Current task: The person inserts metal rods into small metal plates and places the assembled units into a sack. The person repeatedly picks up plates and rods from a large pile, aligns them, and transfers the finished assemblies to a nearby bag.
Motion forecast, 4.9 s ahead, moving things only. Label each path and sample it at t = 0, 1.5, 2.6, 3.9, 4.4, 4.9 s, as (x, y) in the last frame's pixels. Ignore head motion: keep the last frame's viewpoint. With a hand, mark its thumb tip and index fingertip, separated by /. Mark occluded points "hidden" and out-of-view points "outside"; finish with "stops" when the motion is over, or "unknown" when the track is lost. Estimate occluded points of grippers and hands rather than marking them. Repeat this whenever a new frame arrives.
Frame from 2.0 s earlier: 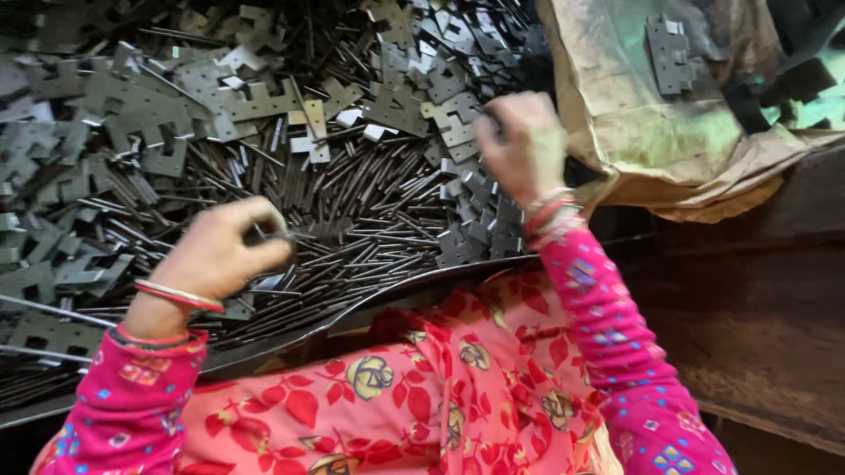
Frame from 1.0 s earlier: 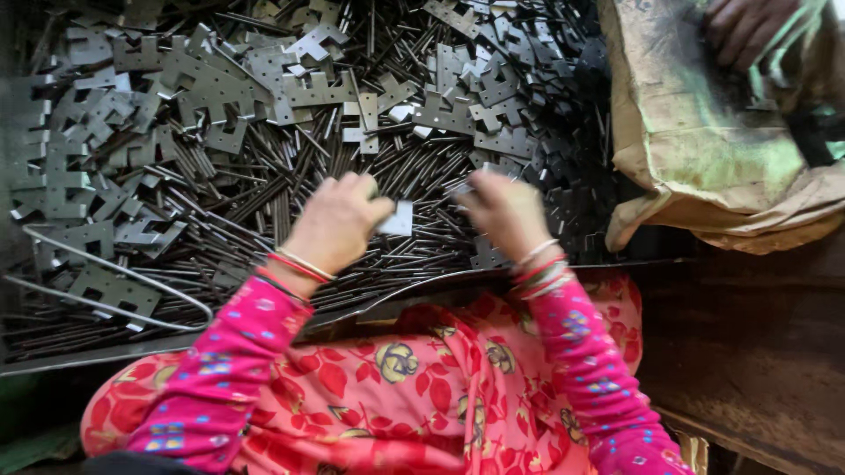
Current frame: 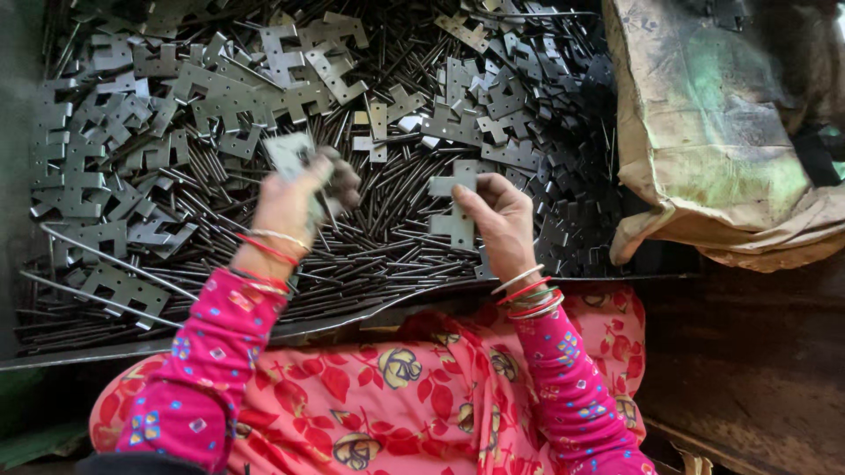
notched metal hinge plate: (293, 161) (394, 216) (742, 82) hidden hidden hidden
tabbed metal hinge plate: (456, 205) (413, 210) (759, 89) hidden hidden hidden
notched metal hinge plate: hidden hidden (397, 210) (275, 150) (292, 180) (330, 194)
tabbed metal hinge plate: hidden hidden hidden (481, 158) (465, 190) (451, 194)
left hand: (320, 157)/(334, 157) (293, 263)/(280, 248) (378, 219)/(371, 209) (292, 167)/(295, 147) (295, 207)/(275, 189) (340, 176)/(356, 179)
right hand: (459, 188)/(460, 186) (412, 228)/(410, 219) (528, 158)/(540, 152) (492, 146)/(483, 155) (480, 184)/(472, 187) (457, 192)/(452, 180)

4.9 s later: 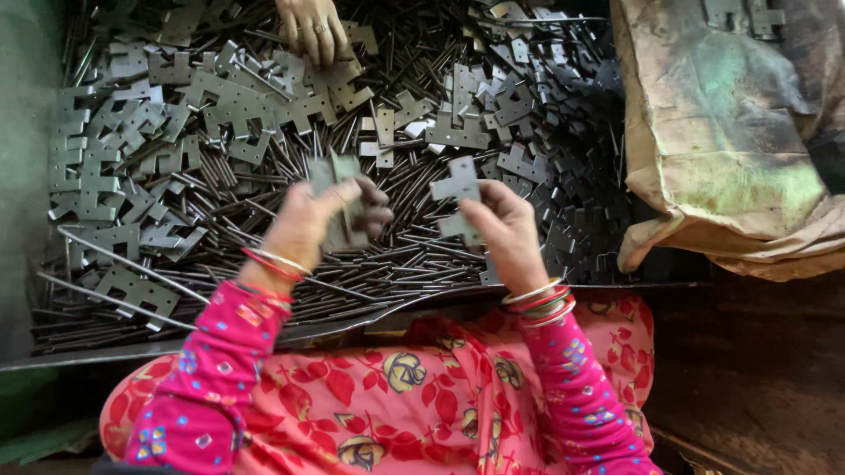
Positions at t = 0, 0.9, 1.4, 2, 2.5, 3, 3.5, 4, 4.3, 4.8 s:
U-shaped metal wire tool: (125, 280) (125, 280) (125, 280) (125, 280) (4, 323) (48, 259) (273, 278) (300, 225) (374, 151) (349, 245)
notched metal hinge plate: (338, 201) (479, 170) hidden hidden hidden hidden hidden hidden hidden hidden
tabbed metal hinge plate: (458, 201) (503, 163) hidden hidden hidden hidden hidden hidden hidden hidden
left hand: (348, 183)/(364, 186) (368, 190)/(397, 192) (341, 199)/(342, 184) outside outside outside outside outside outside outside
right hand: (465, 199)/(460, 187) (513, 211)/(514, 201) (752, 91)/(804, 78) (174, 303)/(179, 272) (161, 299)/(144, 263) (222, 210)/(219, 198) (376, 264)/(342, 216) (368, 149)/(334, 156) (446, 108)/(409, 88) (437, 191)/(388, 186)

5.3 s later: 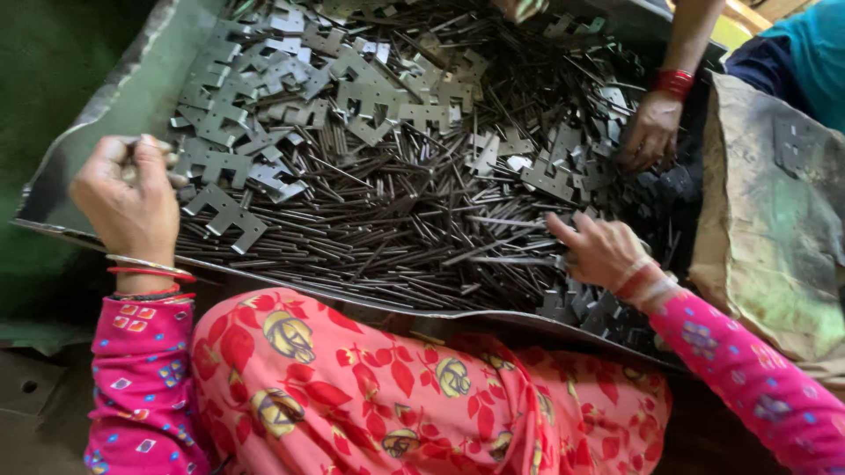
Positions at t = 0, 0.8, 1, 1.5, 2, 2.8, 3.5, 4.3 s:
U-shaped metal wire tool: (502, 237) (256, 38) (259, 57) (411, 131) (234, 98) (415, 259) (463, 263) (476, 252)
left hand: (149, 144)/(163, 158) (152, 143)/(168, 156) (156, 141)/(170, 157) (161, 144)/(174, 163) (164, 154)/(174, 170) (110, 151)/(94, 146) (77, 165)/(32, 158) (81, 161)/(48, 153)
right hand: (576, 255)/(552, 213) (273, 81)/(287, 55) (291, 106)/(289, 83) (468, 180)/(456, 126) (278, 140)/(267, 99) (480, 314)/(470, 255) (488, 320)/(524, 279) (491, 313)/(516, 268)

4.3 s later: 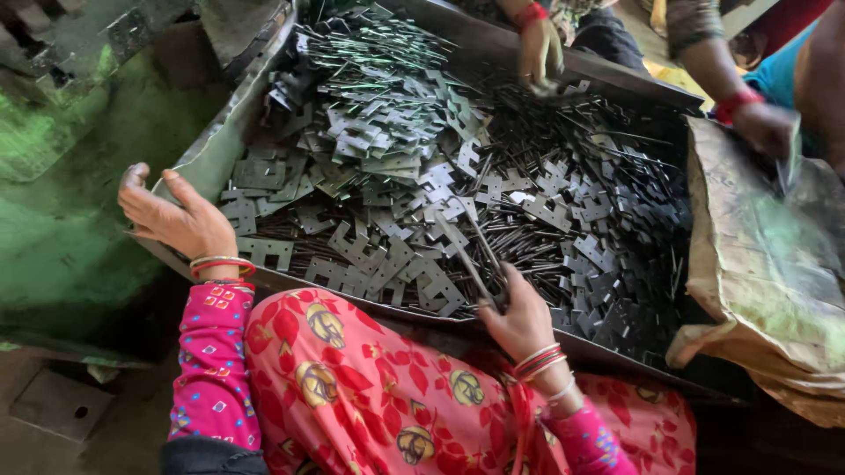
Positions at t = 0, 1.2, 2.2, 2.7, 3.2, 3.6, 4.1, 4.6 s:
U-shaped metal wire tool: (469, 251) (434, 217) (587, 220) (707, 281) (700, 296) (696, 306) (703, 301) (710, 296)
left hand: (168, 172)/(146, 167) (188, 172)/(175, 167) (346, 211)/(349, 216) (519, 267)/(529, 243) (584, 288)/(604, 287) (518, 237)/(547, 226) (594, 301)/(612, 300) (529, 229)/(560, 215)
right hand: (483, 302)/(503, 263) (480, 279)/(483, 233) (457, 250)/(442, 260) (604, 315)/(608, 335) (608, 324)/(608, 339) (603, 320)/(603, 335) (638, 342)/(632, 352) (616, 334)/(613, 350)

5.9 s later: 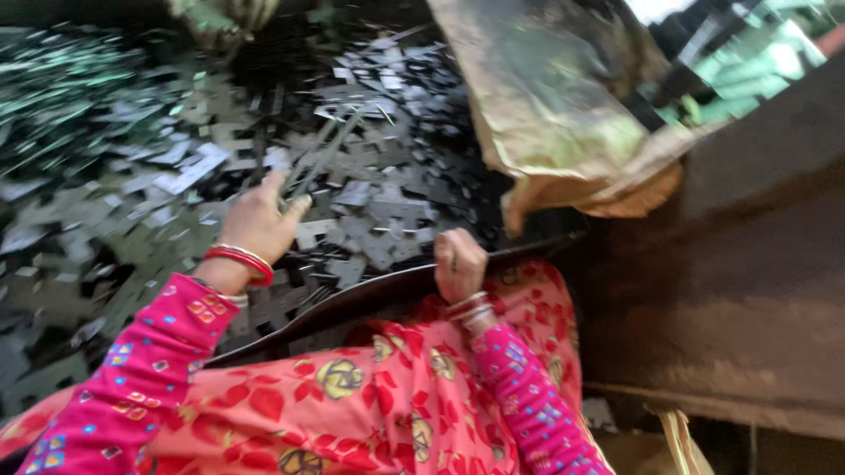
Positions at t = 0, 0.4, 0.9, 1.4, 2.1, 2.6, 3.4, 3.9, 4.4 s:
U-shaped metal wire tool: (321, 152) (37, 200) (12, 274) stops
notched metal hinge plate: hidden hidden hidden (248, 222) (179, 169) (293, 211) (279, 237) (286, 235) (285, 218)
tabbed metal hinge plate: hidden hidden hidden (380, 208) (390, 217) (389, 224) (293, 239) (302, 232) (299, 218)
left hand: (307, 198)/(286, 172) (128, 229)/(44, 211) (228, 225)/(227, 217) (257, 212)/(252, 196) (221, 193)/(226, 183) (306, 220)/(310, 220) (298, 219)/(304, 216) (259, 200)/(313, 210) (278, 191)/(300, 201)
right hand: (446, 235)/(448, 245) (412, 230)/(426, 236) (358, 249)/(376, 229) (389, 209)/(390, 211) (393, 214)/(404, 195) (400, 213)/(406, 207) (301, 209)/(307, 195) (326, 208)/(324, 204) (314, 231)/(307, 231)

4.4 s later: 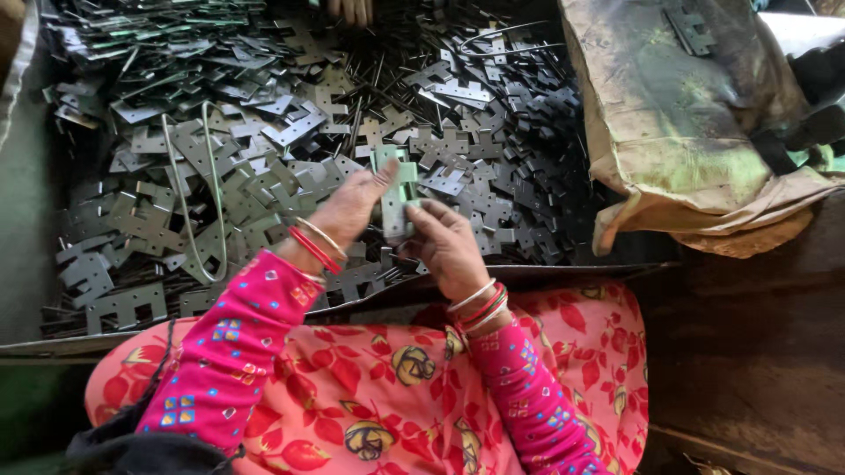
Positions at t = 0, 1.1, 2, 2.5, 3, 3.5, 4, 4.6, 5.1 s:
notched metal hinge plate: hidden hidden (393, 206) (378, 203) (377, 202) (376, 201) (374, 200) (418, 215) (613, 79)
tabbed metal hinge plate: hidden hidden (464, 170) (460, 169) (444, 174) (427, 180) (408, 186) (434, 209) (631, 77)
thin metal rod: hidden hidden hidden hidden hidden hidden hidden (440, 187) (563, 127)
notched metal hinge plate: hidden hidden hidden hidden hidden hidden hidden (289, 115) (252, 84)
left hand: (391, 164)/(402, 178) (349, 142)/(357, 132) (389, 231)/(401, 221) (380, 234)/(380, 228) (388, 198)/(380, 180) (411, 177)/(385, 171) (386, 185)/(402, 185) (334, 165)/(316, 145) (255, 73)/(244, 69)
right hand: (417, 210)/(407, 209) (642, 108)/(666, 97) (456, 181)/(474, 176) (454, 191)/(479, 153) (411, 193)/(432, 165) (415, 190)/(432, 178) (409, 180)/(421, 172) (433, 217)/(430, 211) (624, 88)/(633, 77)

